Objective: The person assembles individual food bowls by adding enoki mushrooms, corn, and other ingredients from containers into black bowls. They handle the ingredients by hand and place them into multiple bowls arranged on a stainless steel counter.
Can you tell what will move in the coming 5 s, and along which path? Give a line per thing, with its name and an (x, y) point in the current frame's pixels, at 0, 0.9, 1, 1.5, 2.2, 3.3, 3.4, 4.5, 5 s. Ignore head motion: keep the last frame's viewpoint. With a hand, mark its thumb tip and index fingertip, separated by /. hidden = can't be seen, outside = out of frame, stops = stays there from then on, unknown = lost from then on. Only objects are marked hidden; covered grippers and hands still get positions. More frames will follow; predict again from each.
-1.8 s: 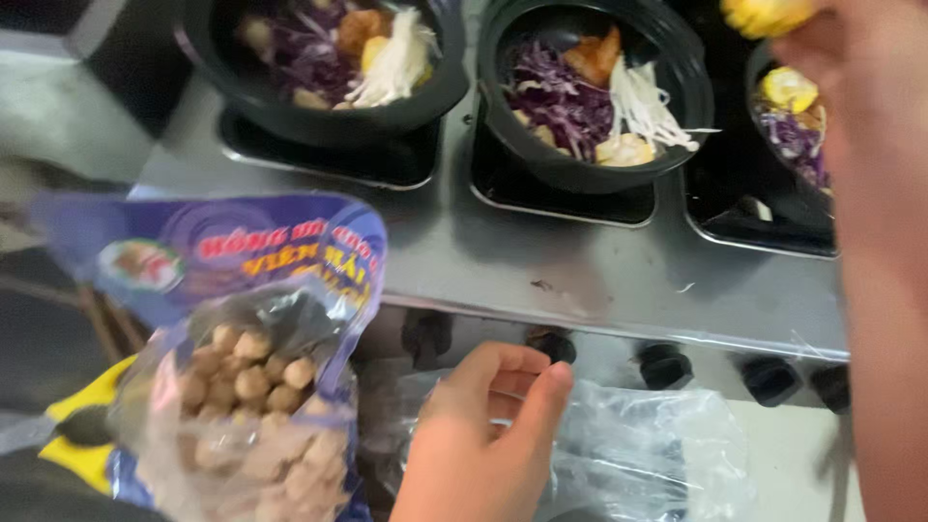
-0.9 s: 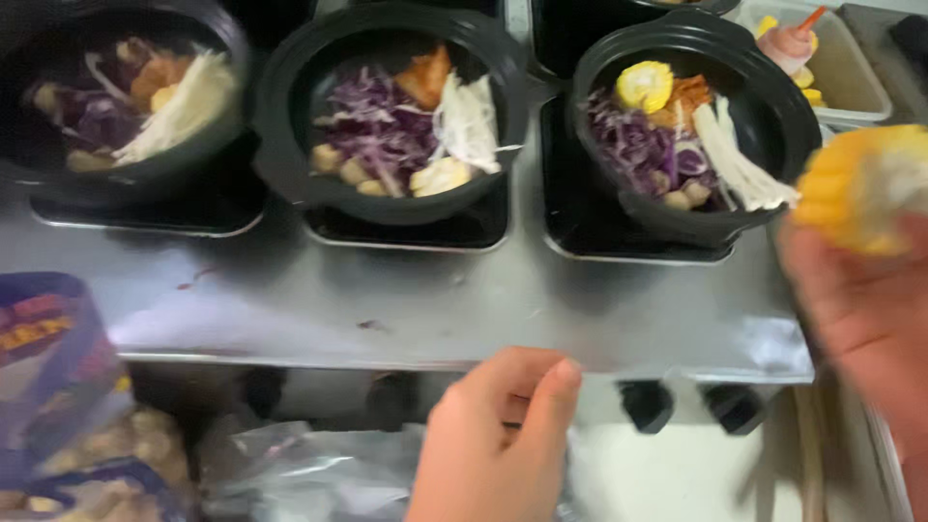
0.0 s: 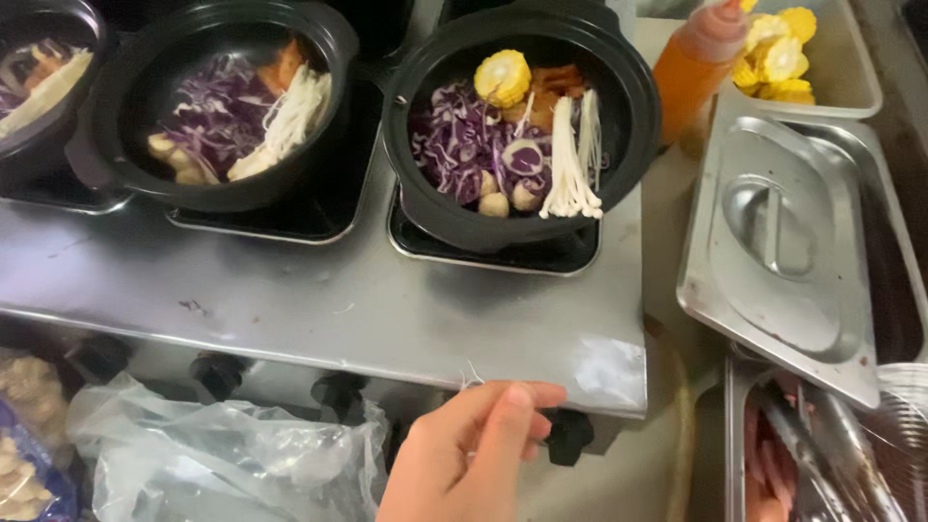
left hand: (521, 390)/(553, 396) (519, 383)/(539, 385) (506, 320)/(537, 328) (421, 202)/(477, 258) outside/(459, 505) outside outside unknown
right hand: outside/(883, 195) (895, 262)/(814, 270) (766, 239)/(718, 240) (568, 166)/(573, 192) unknown

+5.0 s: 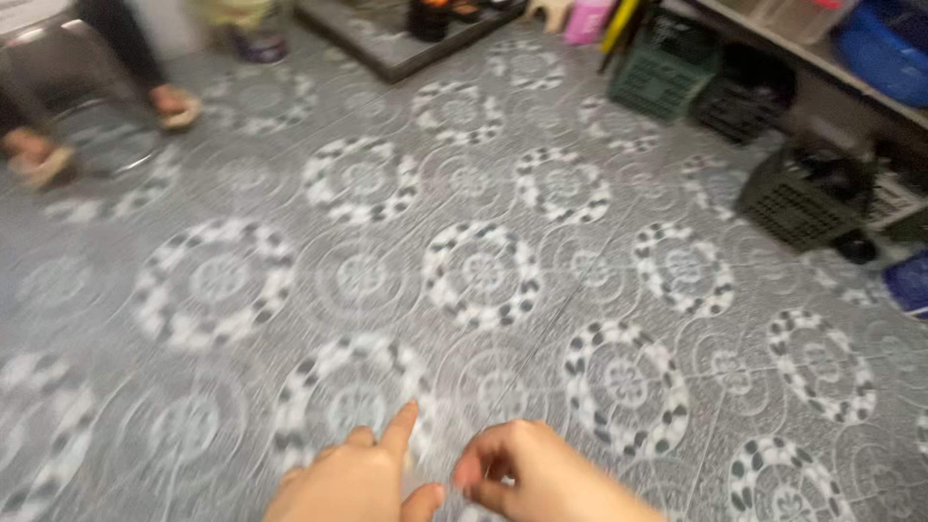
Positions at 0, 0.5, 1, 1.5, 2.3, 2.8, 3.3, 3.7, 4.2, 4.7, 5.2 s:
black bowl with handles: hidden hidden hidden hidden hidden hidden (777, 209) (742, 234) (831, 156) (841, 117) (786, 145)
left hand: (434, 496)/(406, 402) (591, 195)/(574, 146) (685, 89)/(669, 47) (770, 44)/(759, 20) (796, 28)/(787, 21) (834, 75)/(834, 76) (806, 161)/(811, 158) (773, 184)/(778, 182) (836, 130)/(813, 130) (816, 116)/(807, 122) (774, 166)/(761, 180)
right hand: (491, 493)/(494, 490) (641, 348)/(658, 362) (732, 53)/(777, 32) (783, 27)/(822, 15) (808, 19)/(835, 12) (828, 92)/(835, 102) (767, 202)/(767, 214) (731, 223)/(731, 234) (811, 146)/(817, 149) (845, 69)/(846, 81) (788, 87)/(789, 92)

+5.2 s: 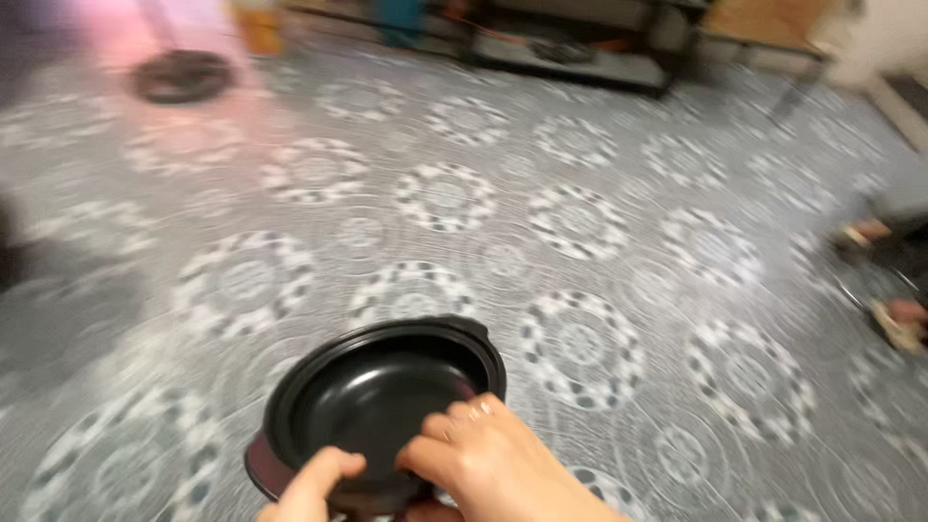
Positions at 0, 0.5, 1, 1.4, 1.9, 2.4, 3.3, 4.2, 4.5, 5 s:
black bowl with handles: (380, 410) (578, 135) outside outside outside outside outside outside outside outside
left hand: (353, 451)/(361, 441) (532, 192)/(533, 203) (613, 21)/(613, 31) outside outside outside outside outside outside outside
right hand: (426, 510)/(425, 481) (565, 215)/(557, 217) (633, 28)/(636, 14) outside outside outside outside outside outside outside

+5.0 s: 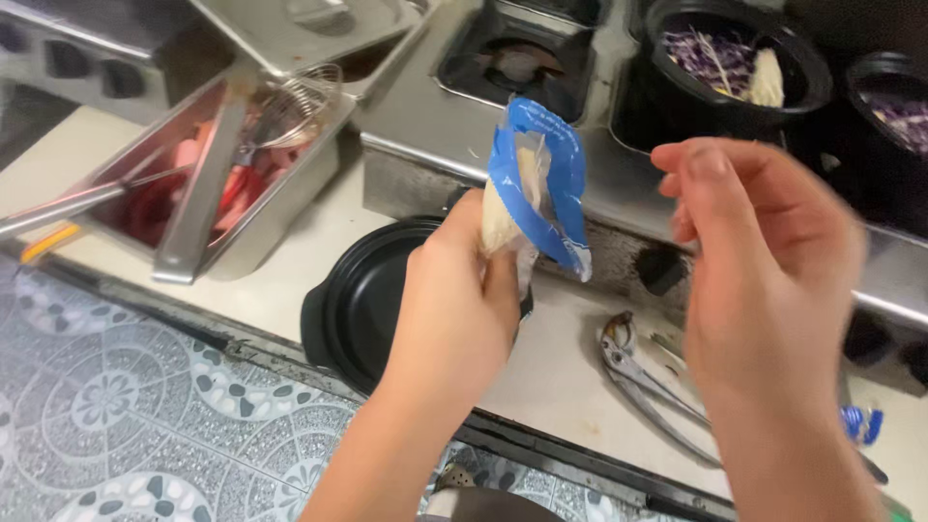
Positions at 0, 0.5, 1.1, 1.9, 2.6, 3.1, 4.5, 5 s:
black bowl with handles: (380, 304) (380, 304) (380, 304) (330, 395) hidden hidden hidden hidden
blue and clear enoki packet: (531, 196) (423, 337) (591, 325) (534, 326) hidden hidden hidden hidden
left hand: (514, 250)/(524, 218) (428, 406)/(441, 370) (466, 371)/(425, 328) (350, 455)/(347, 437) unknown
right hand: (661, 185)/(641, 181) (420, 354)/(419, 328) (633, 300)/(634, 287) (364, 482)/(363, 457) unknown

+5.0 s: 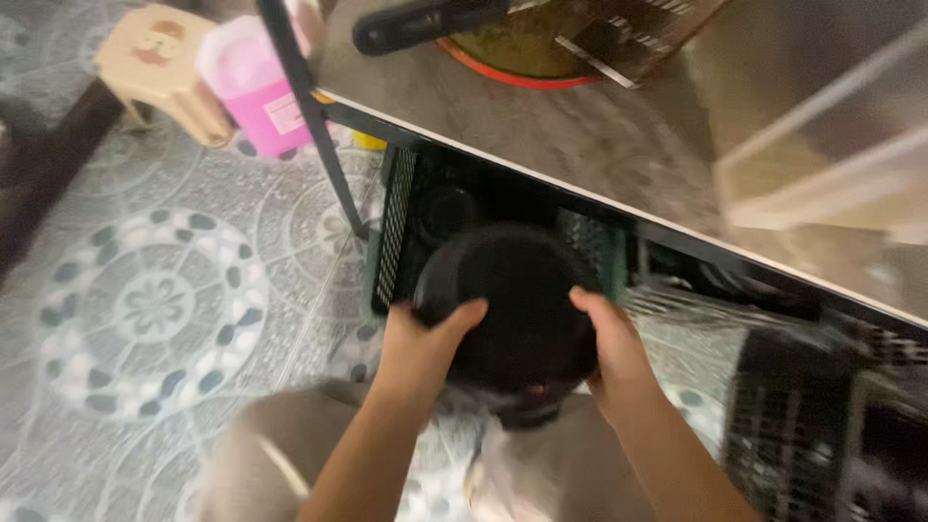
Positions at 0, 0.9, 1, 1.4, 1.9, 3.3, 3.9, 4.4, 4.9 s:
black bowl with handles: (447, 213) (447, 213) (447, 213) (447, 213) (452, 227) (515, 297) (510, 309) (505, 325) (505, 325)
black bowl with handles: (732, 280) (732, 280) (732, 280) (732, 280) (732, 280) (732, 280) (732, 280) (732, 280) (732, 306)
left hand: (481, 302)/(445, 299) (499, 294)/(476, 269) (503, 294)/(482, 270) (495, 297)/(476, 270) (461, 248)/(457, 263) (504, 303)/(467, 298) (503, 316)/(464, 302) (668, 341)/(664, 310) (668, 351)/(668, 321)
right hand: (580, 290)/(568, 299) (569, 317)/(548, 347) (567, 309)/(548, 337) (552, 302)/(542, 333) (472, 238)/(500, 245) (533, 280)/(556, 284) (527, 279)/(547, 278) (751, 326)/(737, 309) (761, 310)/(713, 287)

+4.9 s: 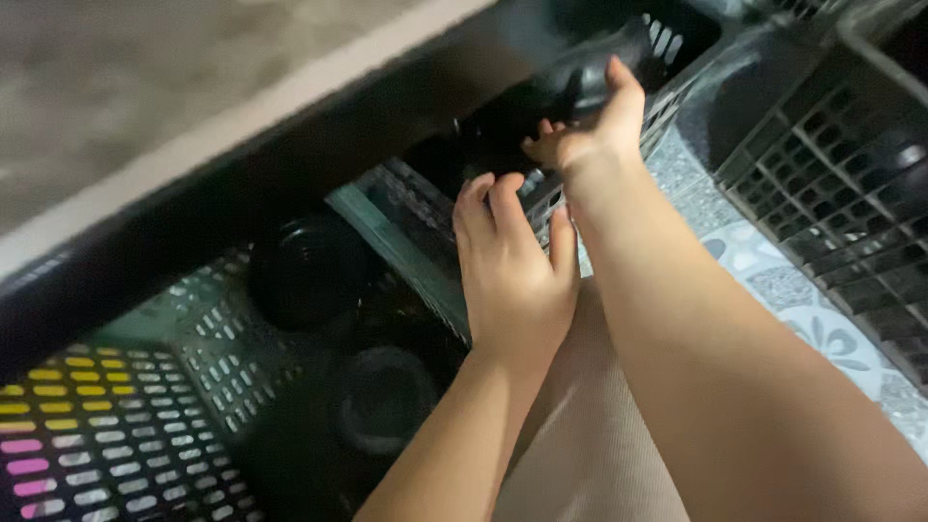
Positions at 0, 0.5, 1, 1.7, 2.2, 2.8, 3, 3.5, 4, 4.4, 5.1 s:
black bowl with handles: (587, 90) (620, 65) (635, 69) hidden hidden hidden hidden hidden hidden hidden hidden
left hand: (555, 214)/(509, 181) (532, 196)/(484, 173) (504, 173)/(462, 163) (873, 489)/(716, 482) unknown
right hand: (611, 55)/(553, 97) (632, 35)/(590, 23) (714, 79)/(638, 65) unknown

